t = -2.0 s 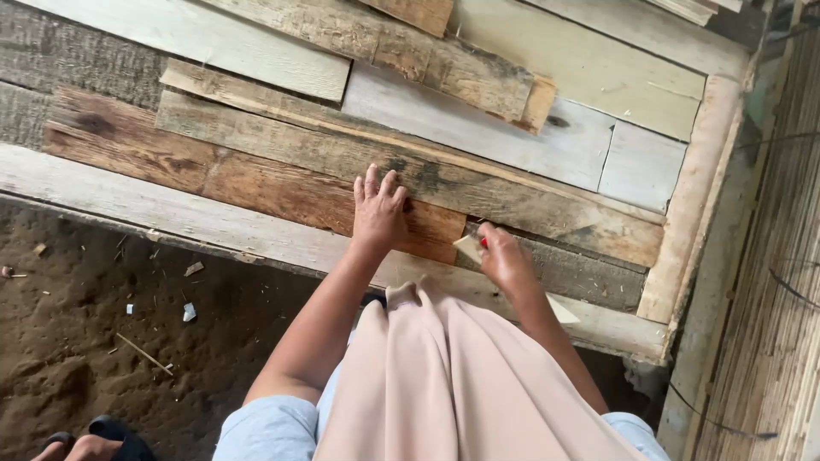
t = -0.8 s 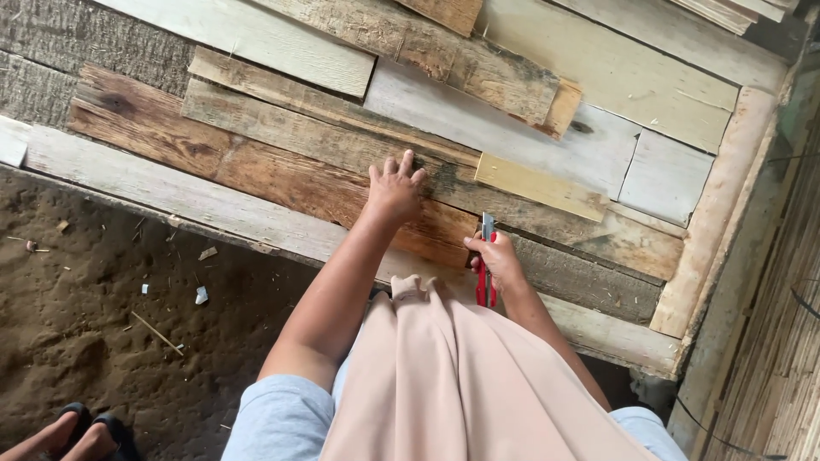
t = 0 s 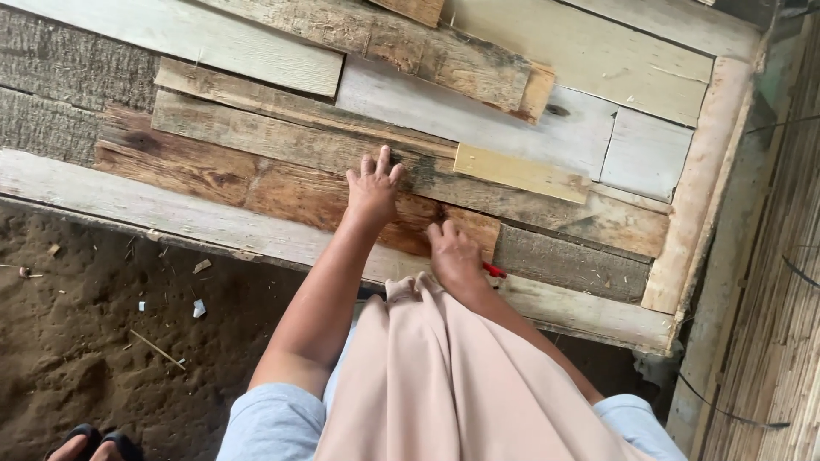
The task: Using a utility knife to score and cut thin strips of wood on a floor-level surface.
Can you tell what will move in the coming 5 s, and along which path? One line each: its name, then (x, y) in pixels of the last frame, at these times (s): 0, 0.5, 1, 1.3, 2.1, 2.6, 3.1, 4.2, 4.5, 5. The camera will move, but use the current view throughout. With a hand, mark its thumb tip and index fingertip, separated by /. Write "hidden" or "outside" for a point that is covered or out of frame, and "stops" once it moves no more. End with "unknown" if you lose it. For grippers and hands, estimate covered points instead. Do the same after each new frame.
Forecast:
red utility knife: (487, 268) (509, 273) (506, 287) (531, 292) (524, 285) (537, 286) (489, 253) (555, 315) (559, 317) (522, 269)
reddish-brown knotted wood plank: (295, 188) (306, 201) (308, 207) (338, 216) (382, 221) (390, 224) (389, 224) (407, 236) (411, 237) (415, 236)
left hand: (383, 206)/(397, 168) (379, 213)/(387, 168) (371, 208)/(383, 166) (383, 209)/(379, 165) (381, 210)/(378, 167) (380, 206)/(377, 170) (387, 210)/(379, 166) (439, 244)/(426, 200) stops
right hand: (436, 241)/(435, 236) (463, 251)/(459, 249) (464, 258)/(459, 255) (490, 260)/(487, 257) (480, 248)/(480, 247) (494, 251)/(495, 251) (485, 259)/(491, 258) (514, 274)/(514, 272) (519, 276)/(518, 275) (520, 275)/(521, 276)

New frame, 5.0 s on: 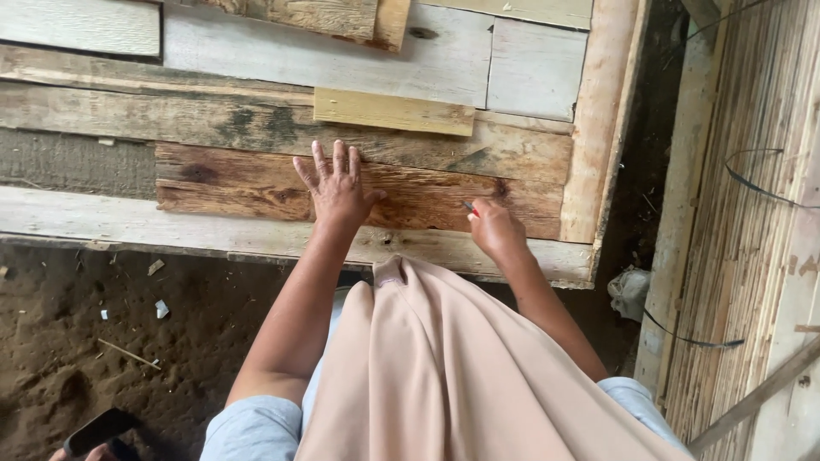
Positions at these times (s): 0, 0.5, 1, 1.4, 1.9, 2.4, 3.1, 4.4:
red utility knife: (474, 211) (503, 240) (477, 223) (468, 213) (433, 136) (431, 117) (310, 188) (262, 219)
reddish-brown knotted wood plank: (359, 193) (360, 192) (368, 196) (369, 177) stops
short pale yellow wood strip: (393, 113) (393, 113) (393, 113) (393, 113) (371, 122) (348, 117) (179, 216) (98, 247)
left hand: (377, 198)/(351, 152) (377, 199)/(351, 151) (377, 212)/(356, 157) (373, 215)/(356, 159) (385, 215)/(366, 157) (359, 178)/(345, 141) (209, 197)/(200, 195) (176, 225)/(147, 224)
right hand: (472, 219)/(475, 218) (443, 217)/(443, 190) (438, 221)/(446, 198) (436, 211)/(441, 192) (424, 143)/(422, 109) (426, 142)/(417, 103) (304, 218)/(291, 171) (252, 241)/(227, 204)

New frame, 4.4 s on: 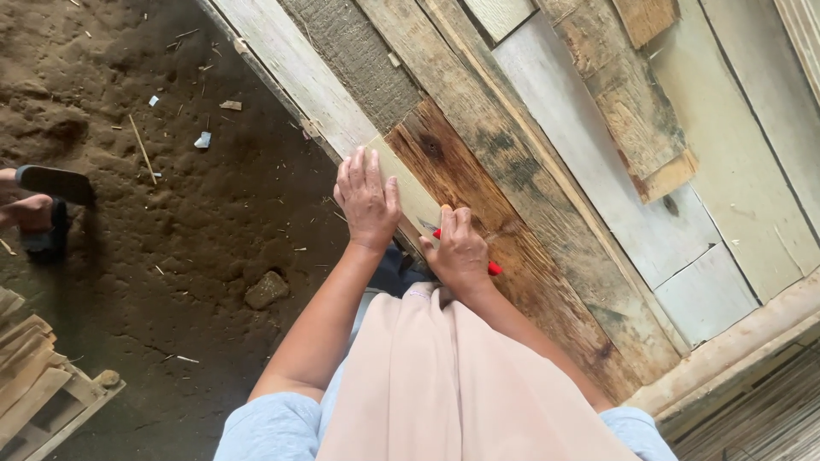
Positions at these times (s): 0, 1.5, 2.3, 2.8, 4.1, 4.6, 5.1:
red utility knife: (456, 246) (472, 264) (505, 278) (458, 187) (418, 163) (428, 171) (442, 185)
short pale yellow wood strip: (407, 192) (425, 229) (557, 163) stops
left hand: (396, 178)/(377, 152) (394, 175)/(378, 146) (436, 213)/(414, 181) (441, 223)/(407, 180) (448, 227)/(414, 176) (450, 224)/(415, 171) (442, 211)/(418, 170)
right hand: (424, 244)/(446, 209) (447, 262)/(460, 246) (502, 255)/(505, 241) (445, 200)/(453, 184) (415, 180)/(428, 165) (429, 189)/(440, 173) (443, 204)/(455, 187)

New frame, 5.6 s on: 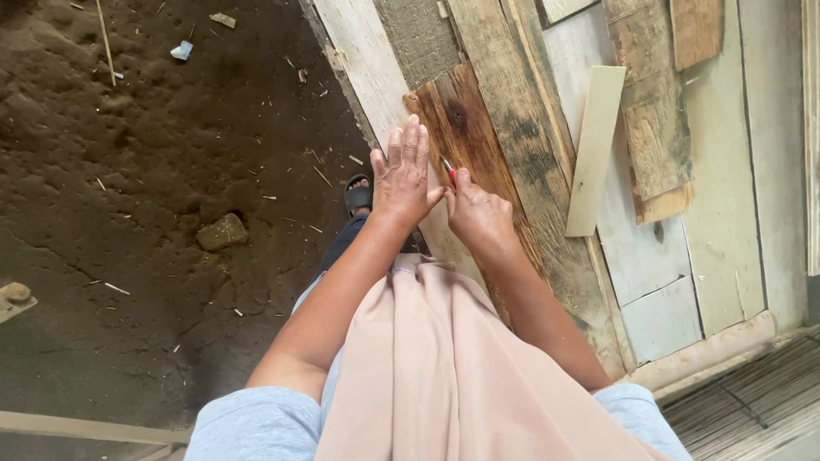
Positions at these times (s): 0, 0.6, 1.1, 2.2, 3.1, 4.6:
red utility knife: (452, 175) (454, 185) (455, 190) (455, 200) (455, 229) (455, 243)
left hand: (441, 193)/(422, 129) (442, 194)/(438, 134) (440, 196)/(445, 144) (436, 201)/(443, 149) (448, 195)/(443, 147) (446, 204)/(449, 151)
right hand: (450, 195)/(463, 179) (453, 206)/(464, 188) (453, 210)/(464, 191) (451, 221)/(465, 199) (452, 251)/(467, 230) (452, 267)/(467, 247)

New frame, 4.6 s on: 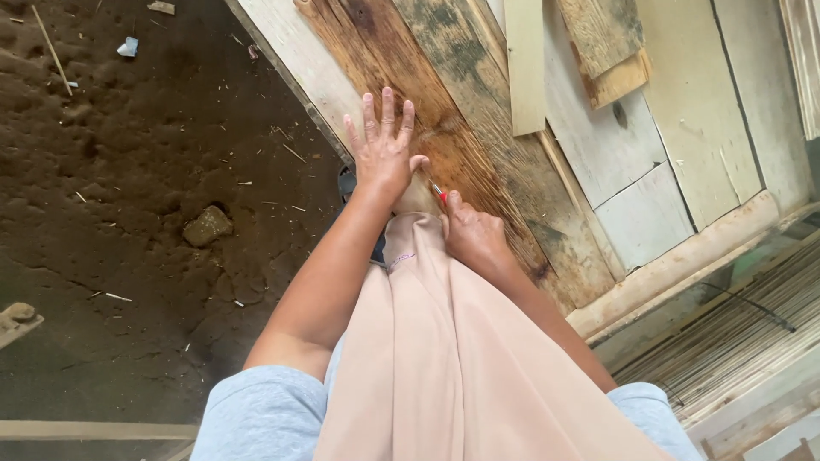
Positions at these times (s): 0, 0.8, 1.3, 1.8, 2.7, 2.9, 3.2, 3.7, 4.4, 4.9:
red utility knife: (441, 197) (445, 205) (443, 201) (444, 205) (459, 228) (468, 227) (427, 177) (473, 188) (476, 195) (475, 202)
reddish-brown knotted wood plank: (438, 145) (438, 145) (438, 145) (438, 145) (438, 145) (438, 145) (438, 145) (438, 145) (439, 175) (432, 176)
long thin brown wood sliver: hidden hidden hidden hidden hidden hidden (408, 166) (524, 168) (714, 171) (714, 171)
left hand: (423, 160)/(409, 104) (423, 161)/(407, 104) (430, 176)/(417, 115) (429, 178)/(413, 117) (421, 165)/(404, 102) (419, 159)/(404, 111) (388, 138)/(405, 134) (377, 103)/(416, 44) (337, 46)/(294, 1) (339, 55)/(289, 2)
right hand: (444, 221)/(456, 198) (446, 228)/(457, 210) (444, 223)/(454, 203) (444, 226)/(455, 208) (460, 250)/(468, 239) (467, 246)/(475, 233) (420, 191)/(432, 182) (455, 187)/(459, 187) (457, 199)/(480, 182) (457, 206)/(479, 192)

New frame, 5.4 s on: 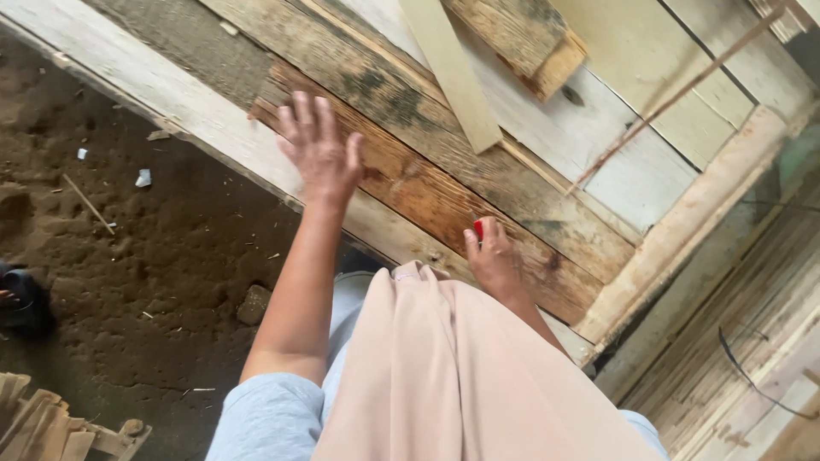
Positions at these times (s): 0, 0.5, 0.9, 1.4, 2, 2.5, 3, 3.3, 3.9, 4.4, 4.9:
red utility knife: (479, 229) (474, 232) (502, 244) (619, 273) (622, 286) (621, 300) (597, 309) (591, 304) (596, 301) (608, 263) (603, 248)
reddish-brown knotted wood plank: (425, 192) (390, 166) (384, 165) (380, 179) stops
left hand: (358, 136)/(321, 97) (443, 204)/(442, 154) (455, 206)/(453, 156) (537, 257)/(555, 221) (557, 266)/(573, 233) (558, 263)/(573, 230) (575, 271)/(594, 241) (587, 283)/(602, 252) (581, 284)/(597, 253) (574, 290)/(583, 252) (529, 270)/(528, 226)
right hand: (467, 233)/(479, 230) (466, 241)/(479, 235) (496, 253)/(506, 248) (601, 271)/(615, 268) (602, 292)/(609, 288) (609, 293)/(612, 296) (594, 310)/(593, 314) (587, 305)/(589, 309) (593, 303)/(592, 307) (598, 266)/(611, 250) (581, 257)/(607, 226)

